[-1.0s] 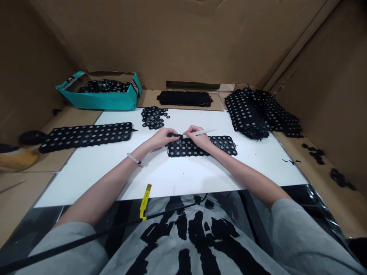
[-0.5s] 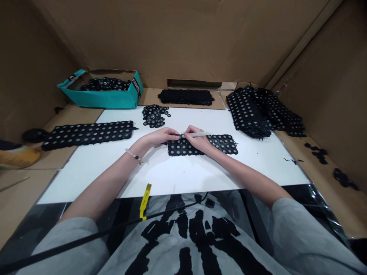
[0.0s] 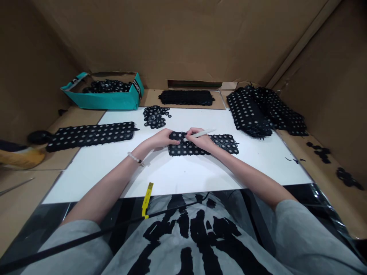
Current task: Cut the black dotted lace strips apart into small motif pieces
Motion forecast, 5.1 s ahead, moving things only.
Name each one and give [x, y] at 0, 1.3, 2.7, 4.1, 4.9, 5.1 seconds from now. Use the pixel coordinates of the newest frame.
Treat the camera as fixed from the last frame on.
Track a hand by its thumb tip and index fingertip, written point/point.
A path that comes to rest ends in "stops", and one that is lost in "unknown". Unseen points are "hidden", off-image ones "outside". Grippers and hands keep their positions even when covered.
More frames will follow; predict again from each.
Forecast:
white craft knife: [200, 134] [192, 135] [195, 135] [200, 133] [192, 139] [199, 132]
left hand: [181, 144]/[174, 143] [178, 140]/[173, 142] [175, 144]/[166, 143] stops
right hand: [187, 137]/[189, 139] [181, 135]/[183, 138] [181, 137]/[182, 140] [187, 131]/[187, 131] [180, 140]/[179, 142] [185, 135]/[185, 138]

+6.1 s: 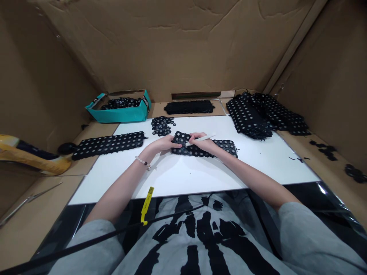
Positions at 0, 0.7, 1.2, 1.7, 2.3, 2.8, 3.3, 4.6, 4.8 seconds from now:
white craft knife: [201, 139] [198, 142] [199, 140] [200, 139] [196, 142] [194, 144] stops
left hand: [183, 147]/[181, 147] [181, 148]/[173, 146] [176, 144]/[169, 144] [180, 145]/[172, 146] [178, 145]/[169, 146] [179, 144]/[171, 147] [178, 146]/[169, 147] stops
right hand: [190, 142]/[190, 144] [189, 144]/[189, 146] [190, 143]/[189, 145] [191, 140]/[190, 143] [185, 142]/[185, 144] [184, 144]/[184, 147] stops

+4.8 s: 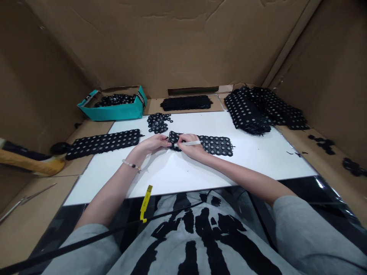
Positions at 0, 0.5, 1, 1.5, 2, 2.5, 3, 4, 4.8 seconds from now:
black dotted lace strip: [201, 144] [199, 144] [197, 145] [197, 146] [198, 144] [196, 147] [196, 146] [193, 144] [191, 145]
white craft knife: [190, 143] [192, 137] [196, 131] [195, 134] [192, 141] [194, 136] [196, 134] [195, 133] [191, 138]
left hand: [173, 146]/[166, 146] [173, 145]/[170, 142] [176, 148]/[169, 147] [175, 146]/[169, 147] [176, 147]/[168, 149] [178, 142]/[175, 142] [180, 144]/[175, 144] [179, 142]/[174, 142] [175, 147]/[168, 145]
right hand: [180, 144]/[179, 146] [180, 138]/[181, 141] [184, 134]/[185, 137] [184, 138]/[185, 141] [181, 143]/[181, 146] [184, 139]/[184, 141] [185, 137]/[186, 139] [186, 137]/[187, 140] [183, 140]/[184, 142]

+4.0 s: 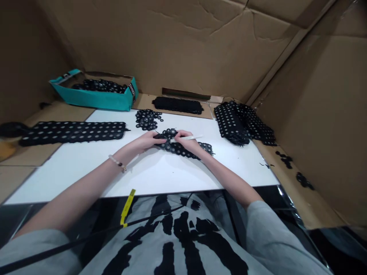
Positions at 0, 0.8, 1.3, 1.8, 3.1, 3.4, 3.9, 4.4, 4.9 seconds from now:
white craft knife: [188, 137] [183, 142] [182, 145] [189, 140] [184, 143] [187, 141] [185, 142] [184, 145] [192, 137]
left hand: [170, 143]/[165, 143] [166, 148]/[158, 146] [166, 148]/[155, 145] [164, 149]/[160, 143] [170, 143]/[166, 142] [166, 149]/[157, 146] [166, 149]/[159, 147] [168, 146]/[164, 143] [166, 147]/[166, 142]
right hand: [178, 140]/[179, 143] [175, 142]/[175, 145] [173, 144]/[173, 147] [177, 141]/[177, 144] [176, 141]/[176, 145] [177, 143]/[177, 146] [175, 143]/[175, 146] [174, 144]/[175, 146] [180, 137]/[180, 141]

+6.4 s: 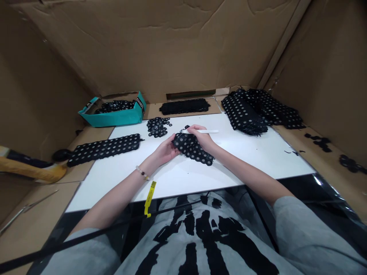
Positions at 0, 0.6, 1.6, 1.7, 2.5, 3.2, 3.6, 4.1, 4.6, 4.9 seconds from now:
white craft knife: [202, 131] [201, 133] [194, 141] [194, 141] [195, 139] [199, 134] stops
left hand: [177, 136]/[180, 138] [177, 138]/[177, 140] [179, 140]/[174, 143] [179, 140]/[175, 143] [178, 140]/[170, 147] [177, 138]/[172, 143] stops
right hand: [189, 130]/[189, 133] [188, 132]/[188, 136] [185, 140]/[186, 142] [185, 140]/[186, 142] [184, 140]/[185, 143] [187, 134]/[188, 138] [187, 135]/[188, 138] stops

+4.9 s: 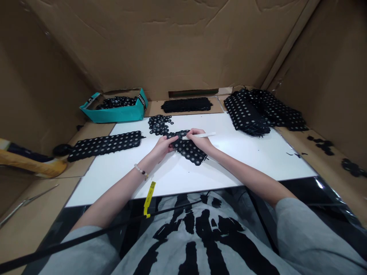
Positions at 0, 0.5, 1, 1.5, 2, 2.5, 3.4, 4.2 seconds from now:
white craft knife: [200, 135] [195, 140] [198, 136] [193, 141] [200, 132] [199, 135] [197, 136] [196, 137]

